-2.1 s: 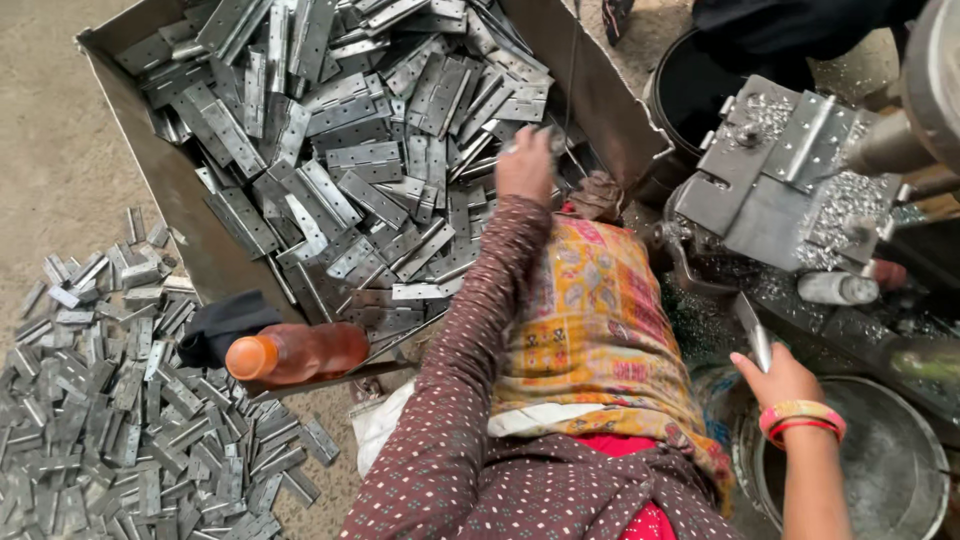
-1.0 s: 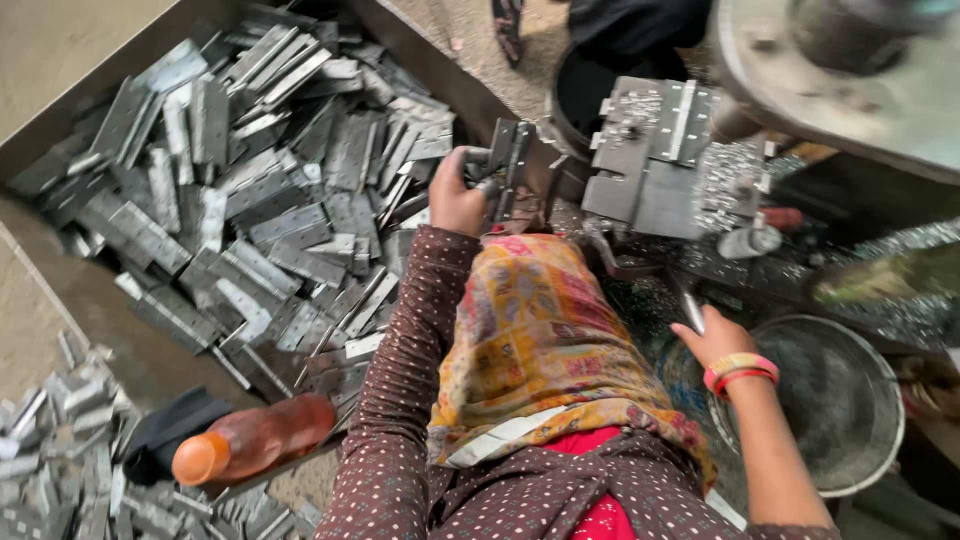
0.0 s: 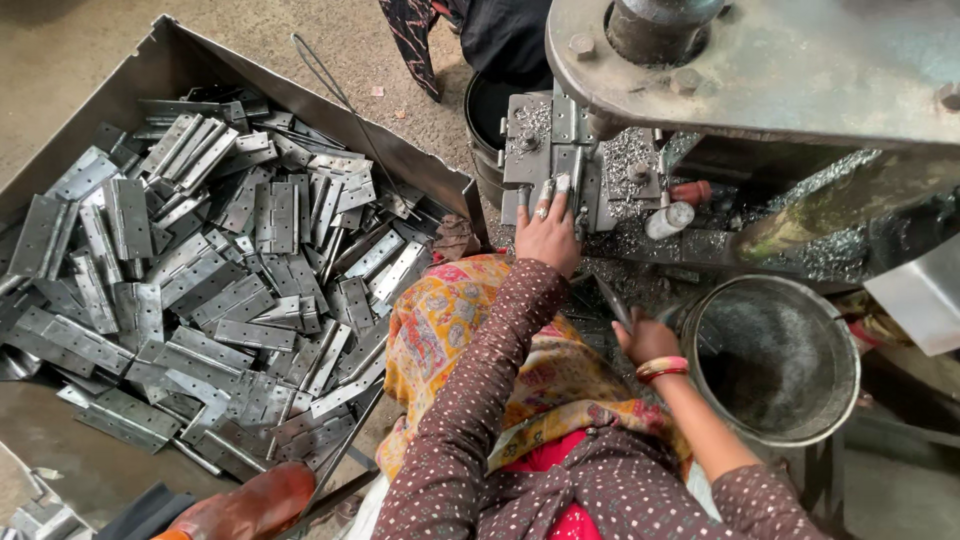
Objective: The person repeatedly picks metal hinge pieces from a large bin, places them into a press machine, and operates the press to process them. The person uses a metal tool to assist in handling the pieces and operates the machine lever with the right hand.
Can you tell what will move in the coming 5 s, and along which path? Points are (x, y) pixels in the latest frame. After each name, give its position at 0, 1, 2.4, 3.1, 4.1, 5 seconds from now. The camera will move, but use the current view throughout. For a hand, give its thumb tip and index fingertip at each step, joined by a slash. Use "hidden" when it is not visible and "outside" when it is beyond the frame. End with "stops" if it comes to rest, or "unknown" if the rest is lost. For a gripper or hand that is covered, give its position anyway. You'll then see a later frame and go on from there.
metal press lever handle: (617, 306) (627, 284) (635, 295) (626, 286) (624, 285) (618, 302)
steel hinge: (574, 180) (582, 146) (589, 223) (560, 181) (576, 166) (579, 139)
left hand: (572, 232)/(567, 211) (578, 218)/(579, 207) (588, 262)/(587, 241) (565, 214)/(546, 187) (571, 215)/(567, 203) (580, 205)/(576, 192)
right hand: (618, 320)/(636, 315) (625, 314)/(650, 306) (648, 281)/(671, 262) (643, 288)/(666, 269) (620, 322)/(645, 299) (617, 321)/(640, 312)

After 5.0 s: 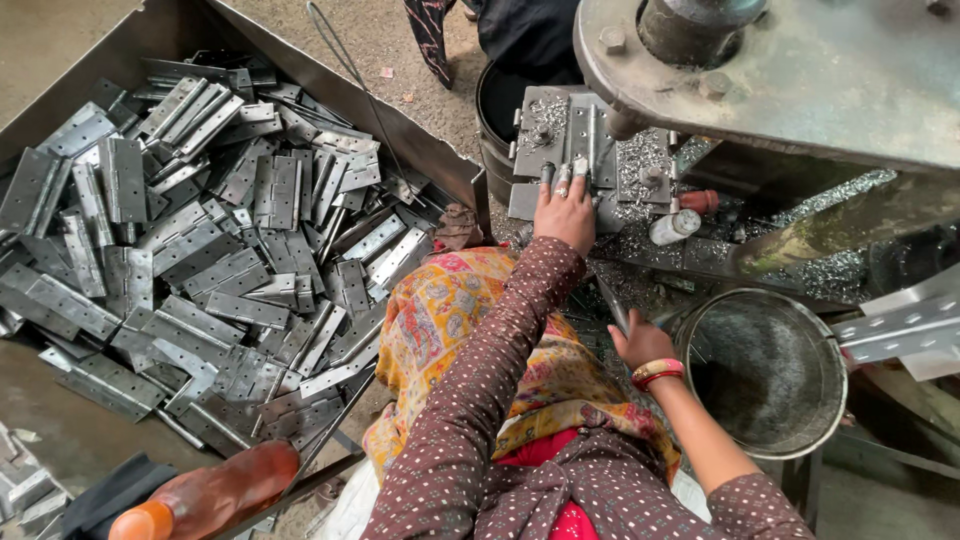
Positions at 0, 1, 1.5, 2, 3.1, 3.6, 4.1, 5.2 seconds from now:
metal press lever handle: (615, 306) (638, 287) (657, 286) (645, 285) (632, 291) (629, 295) (620, 311) (623, 308)
steel hinge: hidden hidden hidden (234, 292) (590, 210) (594, 189) (596, 194) (602, 145)
left hand: (587, 206)/(584, 193) (458, 213)/(456, 190) (275, 267)/(261, 261) (220, 283)/(209, 289) (564, 274)/(535, 244) (593, 240)/(585, 221) (586, 243)/(582, 221) (590, 215)/(587, 206)
right hand: (613, 325)/(636, 318) (630, 309)/(657, 301) (651, 310)/(677, 300) (641, 311)/(670, 299) (627, 317)/(654, 308) (625, 325)/(652, 317) (621, 336)/(646, 329) (617, 335)/(638, 334)

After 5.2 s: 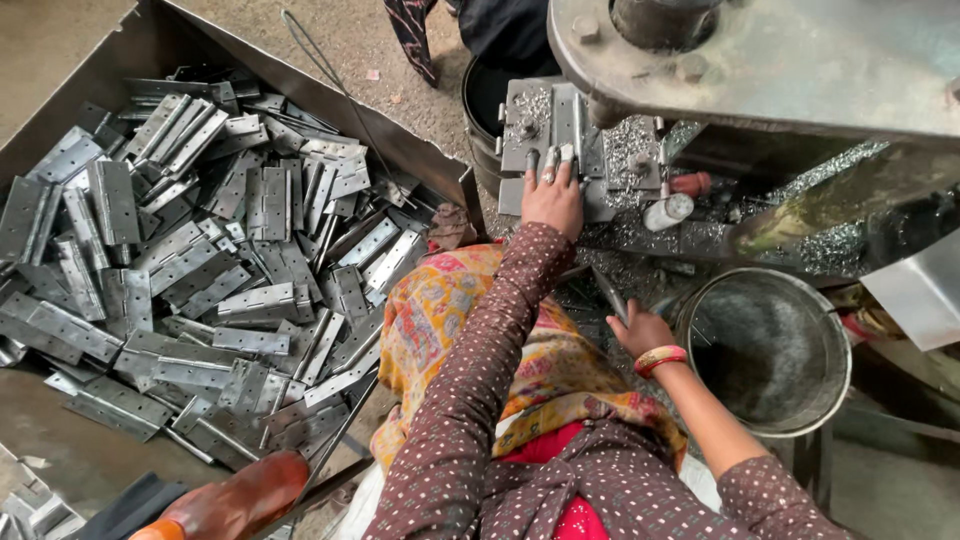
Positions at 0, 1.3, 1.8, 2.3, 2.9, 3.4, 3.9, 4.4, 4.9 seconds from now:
metal press lever handle: (612, 295) (630, 291) (629, 286) (630, 289) (613, 290) (631, 284) (616, 292) (621, 288) (613, 304)
steel hinge: (576, 132) (620, 228) (571, 193) (571, 204) (582, 179) (584, 162) (579, 160) (584, 123) (571, 121)
left hand: (570, 203)/(567, 194) (601, 248)/(601, 237) (566, 214)/(539, 182) (545, 220)/(546, 199) (579, 213)/(574, 202) (579, 212)/(574, 201) (572, 219)/(569, 205) (578, 204)/(576, 197) (572, 190)/(575, 184)
right hand: (607, 323)/(628, 320) (652, 273)/(678, 256) (646, 279)/(674, 260) (642, 280)/(667, 262) (626, 305)/(654, 286) (621, 316)/(648, 306) (617, 320)/(644, 312) (618, 319)/(637, 316) (611, 324)/(633, 320)

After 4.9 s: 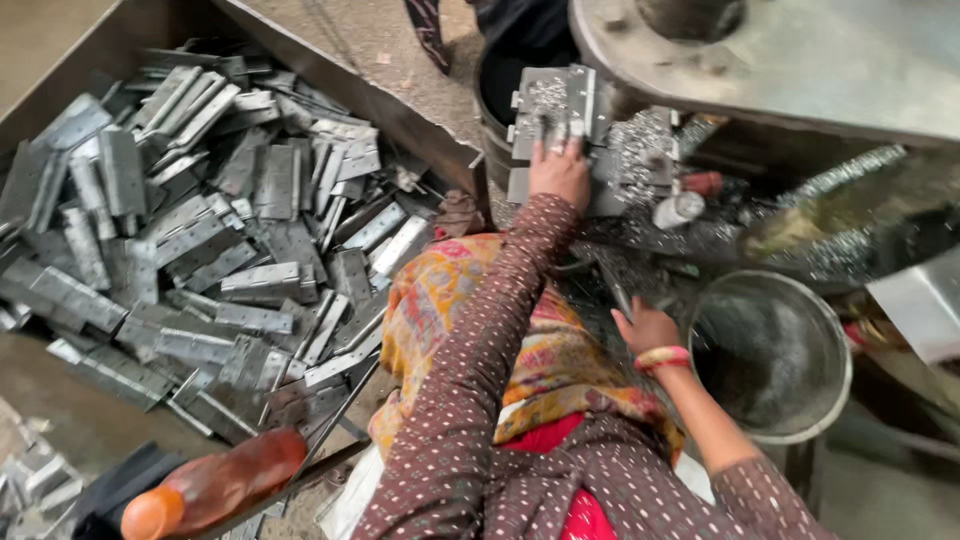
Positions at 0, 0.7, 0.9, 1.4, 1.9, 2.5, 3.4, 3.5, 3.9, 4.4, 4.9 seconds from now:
metal press lever handle: (617, 293) (649, 260) (651, 267) (639, 265) (638, 269) (634, 269) (624, 280) (636, 265) (622, 290) stops
steel hinge: (585, 105) (597, 109) (597, 109) (597, 109) (597, 109) (597, 109) (596, 93) (599, 76) hidden hidden hidden
steel hinge: hidden hidden hidden (268, 311) (285, 272) (593, 184) (595, 166) (596, 146) (596, 144) (598, 125) (596, 108)
left hand: (583, 175)/(586, 169) (317, 262)/(283, 251) (307, 256)/(294, 251) (284, 314)/(252, 325) (305, 290)/(260, 291) (576, 234)/(570, 210) (588, 214)/(582, 197) (591, 201)/(587, 190) (586, 210)/(581, 202) (595, 187)/(591, 182) (588, 164)/(585, 167)
right hand: (614, 312)/(635, 310) (643, 286)/(675, 281) (648, 291)/(675, 280) (634, 291)/(664, 282) (631, 294)/(660, 285) (629, 294)/(656, 288) (625, 307)/(650, 301) (631, 296)/(656, 290) (620, 316)/(642, 313) stops

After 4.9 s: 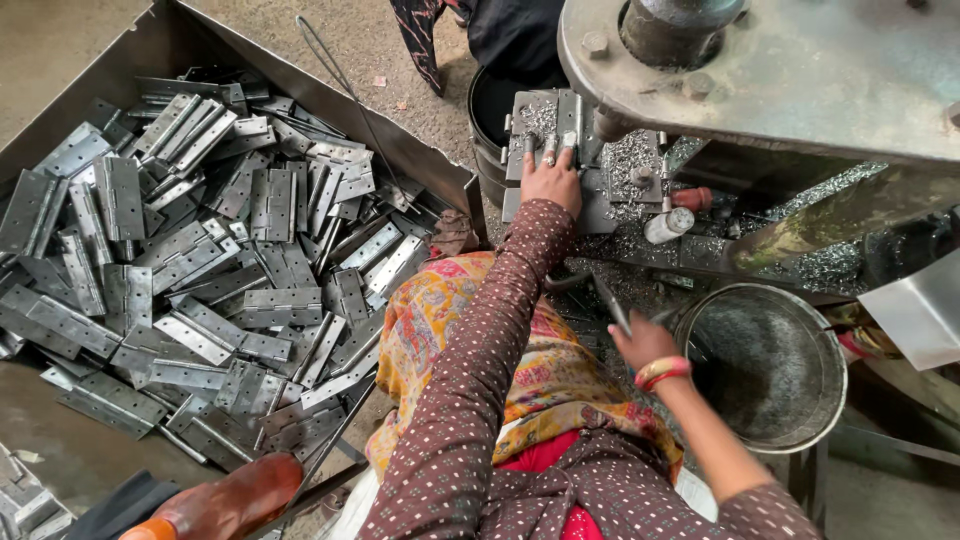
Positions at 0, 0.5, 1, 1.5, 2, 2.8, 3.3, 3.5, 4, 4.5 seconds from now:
metal press lever handle: (614, 306) (629, 288) (635, 291) (633, 293) (605, 305) (609, 306) (614, 296) (625, 289) (613, 299) (648, 290)
steel hinge: (578, 127) (583, 176) (602, 200) (563, 205) (580, 180) (577, 167) (583, 130) stops
left hand: (572, 182)/(570, 185) (578, 255)/(574, 244) (601, 213)/(595, 209) (577, 239)/(560, 208) (570, 226)/(566, 206) (569, 225)/(568, 209) (577, 207)/(575, 198) (573, 201)/(573, 196) (568, 203)/(568, 198) (274, 302)/(245, 294)
right hand: (613, 325)/(630, 327) (649, 276)/(672, 262) (657, 274)/(685, 260) (649, 279)/(673, 265) (600, 325)/(625, 323) (606, 328)/(622, 322) (611, 320)/(632, 319) (619, 314)/(645, 310) (612, 320)/(632, 317) (641, 314)/(671, 311)

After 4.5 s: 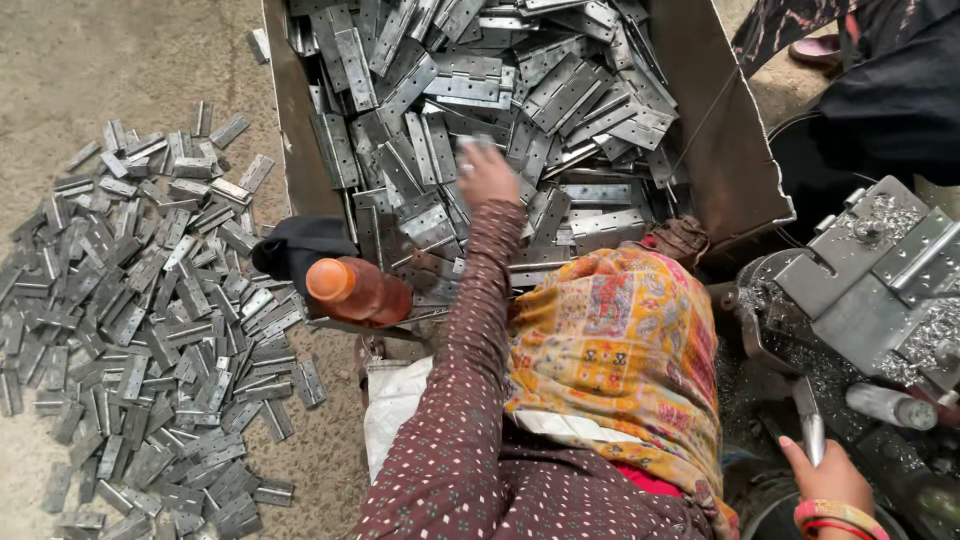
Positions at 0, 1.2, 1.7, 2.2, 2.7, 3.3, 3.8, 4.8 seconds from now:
metal press lever handle: (810, 420) (805, 407) (771, 410) (796, 409) (786, 411) (796, 412) (777, 406) (836, 432)
steel hinge: (922, 256) (922, 256) outside outside hidden hidden hidden hidden
steel hinge: hidden (852, 311) (889, 295) (905, 277) (915, 277) (938, 254) (936, 243) (888, 358)
left hand: (492, 162)/(477, 137) (788, 335)/(798, 305) (831, 336)/(831, 320) (850, 317)/(849, 302) (842, 325)/(840, 315) (854, 304)/(848, 304) (880, 281)/(867, 277) (848, 375)/(865, 362)
right hand: (784, 434)/(813, 455) (783, 427)/(810, 443) (755, 424)/(775, 439) (773, 424)/(797, 440) (760, 427)/(788, 443) (771, 430)/(800, 444) (768, 423)/(783, 446) (864, 436)/(900, 446)

